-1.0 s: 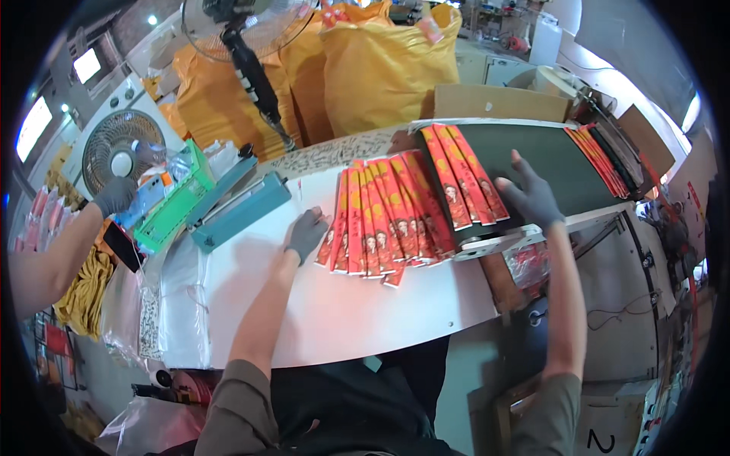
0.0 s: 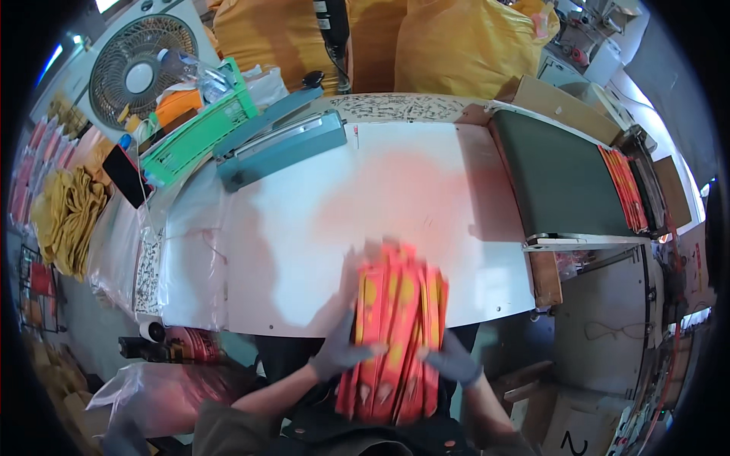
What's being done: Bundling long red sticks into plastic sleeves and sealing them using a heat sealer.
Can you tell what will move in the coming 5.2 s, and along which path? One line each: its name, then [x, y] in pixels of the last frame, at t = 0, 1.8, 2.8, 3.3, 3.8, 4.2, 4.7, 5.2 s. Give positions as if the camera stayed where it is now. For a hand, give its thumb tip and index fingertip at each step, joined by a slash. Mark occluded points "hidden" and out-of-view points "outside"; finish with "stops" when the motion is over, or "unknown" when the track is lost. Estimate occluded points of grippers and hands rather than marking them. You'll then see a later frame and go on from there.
bundle of long red stick packets: [395, 336] [342, 364] [359, 365] [377, 339] [365, 259] [316, 306] [328, 245] [310, 200]
clear plastic sleeve: hidden [192, 261] [291, 277] [367, 283] [341, 265] [295, 311] [324, 229] [308, 192]
left hand: [388, 340]/[377, 292] [194, 284]/[201, 279] [253, 255]/[257, 266] [353, 369]/[331, 361] [271, 248]/[267, 231] [308, 274]/[298, 254] [316, 212]/[319, 195] [286, 169]/[293, 160]
right hand: [413, 345]/[422, 302] [304, 303]/[295, 297] [346, 300]/[345, 298] [395, 331]/[392, 312] [467, 274]/[464, 264] [370, 309]/[393, 239] [316, 104]/[338, 82] [304, 75]/[317, 66]

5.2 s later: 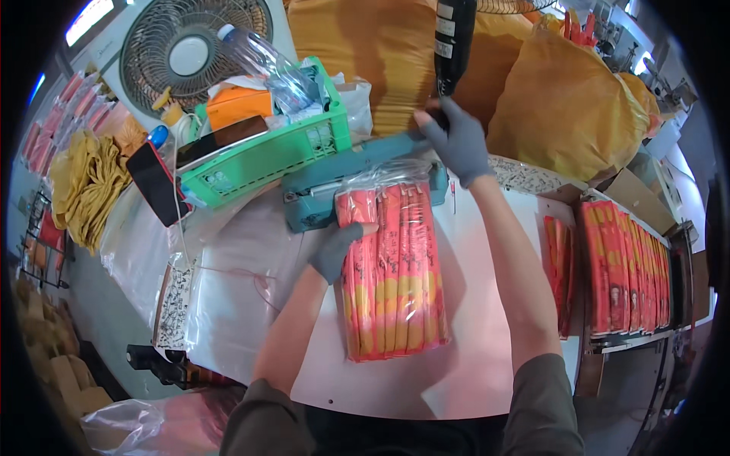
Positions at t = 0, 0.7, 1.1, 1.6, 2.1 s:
bundle of long red stick packets: [392, 271] [377, 272] [357, 280] [356, 311] [356, 311]
clear plastic sleeve: [392, 262] [376, 267] [358, 268] [357, 301] [357, 301]
teal heat sealer lever arm: [359, 157] [347, 175] [363, 165] stops
bundle of long red stick packets: [622, 268] [622, 268] [622, 268] [611, 288] [581, 289]
left hand: [369, 227]/[374, 212] [334, 237]/[342, 222] [318, 269]/[321, 260] [491, 302]/[499, 269] [495, 263]/[485, 234]
right hand: [415, 115]/[429, 105] [406, 139]/[410, 145] [437, 174]/[458, 140] [650, 275]/[661, 283] [575, 278]/[584, 269]

